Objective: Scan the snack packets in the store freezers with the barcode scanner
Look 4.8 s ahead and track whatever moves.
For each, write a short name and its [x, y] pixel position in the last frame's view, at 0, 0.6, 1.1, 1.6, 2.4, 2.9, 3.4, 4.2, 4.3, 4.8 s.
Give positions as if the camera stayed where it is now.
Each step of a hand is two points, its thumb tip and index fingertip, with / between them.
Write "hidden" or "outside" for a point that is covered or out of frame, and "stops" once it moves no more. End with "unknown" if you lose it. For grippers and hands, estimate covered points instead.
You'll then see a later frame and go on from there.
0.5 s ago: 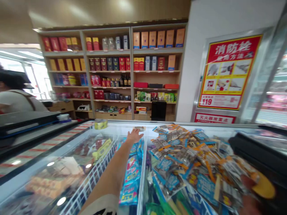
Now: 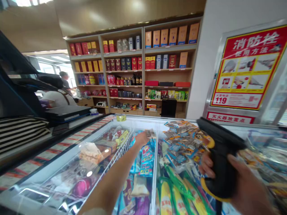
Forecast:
black and yellow barcode scanner: hidden [181, 143] [185, 154] [189, 176] [182, 180] [188, 185] [203, 173] [262, 169] [263, 170] [264, 172]
orange-edged snack packet: [150, 134] [150, 136] [147, 141] [140, 139] [143, 132] [145, 133] [141, 136] [128, 139] [128, 139] [127, 142]
left hand: [148, 138]/[146, 135] [150, 138]/[151, 139] [146, 142]/[147, 137] [137, 142]/[140, 135] [142, 141]/[142, 129] [145, 142]/[146, 131] [140, 144]/[141, 132] [131, 146]/[132, 144] [131, 146]/[133, 144] [214, 165]/[205, 146]

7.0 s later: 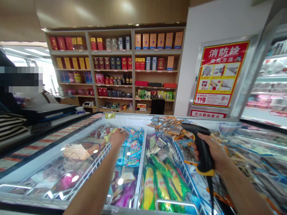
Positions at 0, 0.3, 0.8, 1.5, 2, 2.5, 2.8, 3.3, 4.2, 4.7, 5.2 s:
black and yellow barcode scanner: [202, 148] [204, 146] [210, 145] [191, 157] [191, 159] [190, 156] [180, 150] [188, 151] [197, 145] [201, 144] [196, 144]
blue-edged snack packet: [121, 134] [109, 139] stops
orange-edged snack packet: hidden hidden [168, 129] [148, 127] [148, 127] [149, 127] [150, 127] [148, 125] [120, 132] [124, 134] [124, 134]
orange-edged snack packet: hidden hidden hidden hidden hidden hidden hidden hidden hidden [165, 130] [156, 128]
left hand: [124, 132]/[121, 130] [128, 130]/[125, 125] [178, 133]/[171, 128] [149, 131]/[148, 128] [149, 131]/[148, 128] [151, 133]/[149, 125] [151, 136]/[149, 126] [150, 135]/[147, 126] [124, 135]/[126, 132] [171, 137]/[172, 131] [152, 127]/[153, 126]
right hand: [196, 136]/[194, 140] [200, 134]/[196, 136] [204, 132]/[201, 136] [183, 141]/[181, 148] [182, 142]/[180, 148] [182, 142]/[179, 150] [173, 134]/[172, 142] [178, 136]/[176, 143] [189, 132]/[190, 139] [194, 130]/[193, 136] [188, 131]/[188, 138]

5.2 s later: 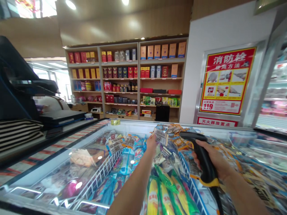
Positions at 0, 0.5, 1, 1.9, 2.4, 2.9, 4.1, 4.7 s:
black and yellow barcode scanner: [202, 157] [189, 162] [185, 165] [185, 166] [194, 157] [198, 156] [194, 160] [189, 164]
orange-edged snack packet: [161, 137] [150, 135] [149, 134] [146, 135] [130, 140] [131, 142] stops
left hand: [156, 135]/[157, 135] [146, 139]/[144, 136] [148, 141]/[146, 138] [150, 142]/[146, 137] [139, 139]/[137, 138] [152, 140]/[151, 139] unknown
right hand: [194, 142]/[193, 150] [182, 146]/[180, 151] [178, 149]/[175, 155] [178, 149]/[176, 158] [189, 143]/[187, 149] [193, 142]/[189, 146] [187, 144]/[185, 151] [182, 148]/[180, 154]

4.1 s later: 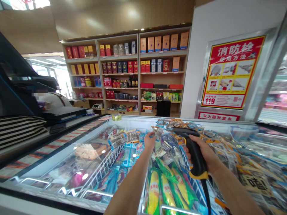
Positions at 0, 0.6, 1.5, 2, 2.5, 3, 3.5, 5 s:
black and yellow barcode scanner: [194, 152] [190, 156] [188, 157] [191, 153] [191, 153] [195, 150] [195, 149] [193, 155]
blue-edged snack packet: hidden [153, 129] [154, 129] [155, 129] [136, 134] [142, 137] [142, 137] hidden
right hand: [188, 137]/[185, 144] [182, 141]/[180, 147] [181, 141]/[178, 148] [185, 139]/[182, 145] [185, 139]/[183, 145] [189, 137]/[187, 142] [190, 136]/[188, 141] [185, 139]/[184, 146]

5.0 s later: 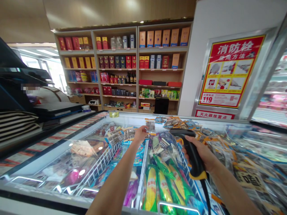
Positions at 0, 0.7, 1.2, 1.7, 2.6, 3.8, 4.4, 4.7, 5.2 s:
black and yellow barcode scanner: [192, 153] [212, 147] [221, 150] [207, 154] [192, 161] [192, 170] [201, 152] [203, 148] [210, 149]
orange-edged snack packet: [151, 127] [130, 146] [129, 152] stops
blue-edged snack packet: hidden hidden [191, 146] [156, 132] [150, 135] [143, 133] [130, 132] [136, 134] [136, 134]
left hand: [147, 134]/[149, 129] [124, 141]/[126, 137] [196, 148]/[189, 141] [155, 129]/[158, 129] [147, 126]/[150, 127] [142, 124]/[142, 126] [130, 126]/[129, 124] [132, 128]/[130, 123] [188, 151]/[195, 148]
right hand: [184, 138]/[183, 144] [206, 134]/[205, 140] [215, 135]/[212, 141] [199, 137]/[195, 143] [183, 144]/[181, 152] [178, 152]/[178, 159] [193, 138]/[193, 145] [195, 135]/[197, 141] [202, 134]/[204, 142]

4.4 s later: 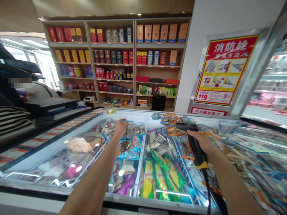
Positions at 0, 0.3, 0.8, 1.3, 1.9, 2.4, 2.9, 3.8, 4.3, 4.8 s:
black and yellow barcode scanner: [195, 145] [197, 141] [203, 141] [196, 142] [184, 150] [185, 147] [195, 142] [196, 142] [194, 143] [187, 145]
blue-edged snack packet: [127, 127] [133, 129] [133, 129] [133, 129] [133, 129] hidden hidden hidden hidden hidden
blue-edged snack packet: hidden hidden [178, 138] [161, 125] [151, 123] [143, 123] [137, 128] [141, 128] stops
orange-edged snack packet: hidden hidden hidden hidden hidden hidden hidden [171, 132] [167, 132] [156, 128]
left hand: [128, 122]/[127, 120] [130, 124]/[128, 119] [182, 145]/[189, 142] [157, 129]/[157, 127] [150, 128]/[148, 126] [143, 127]/[142, 124] [137, 126]/[132, 122] [173, 135]/[173, 136] [172, 141]/[171, 138] [154, 131]/[153, 128]
right hand: [188, 132]/[188, 139] [189, 130]/[191, 135] [196, 129]/[197, 136] [191, 129]/[189, 134] [178, 134]/[175, 140] [179, 133]/[178, 141] [190, 130]/[188, 136] [192, 130]/[192, 137] [190, 131]/[189, 137] [183, 131]/[180, 136]

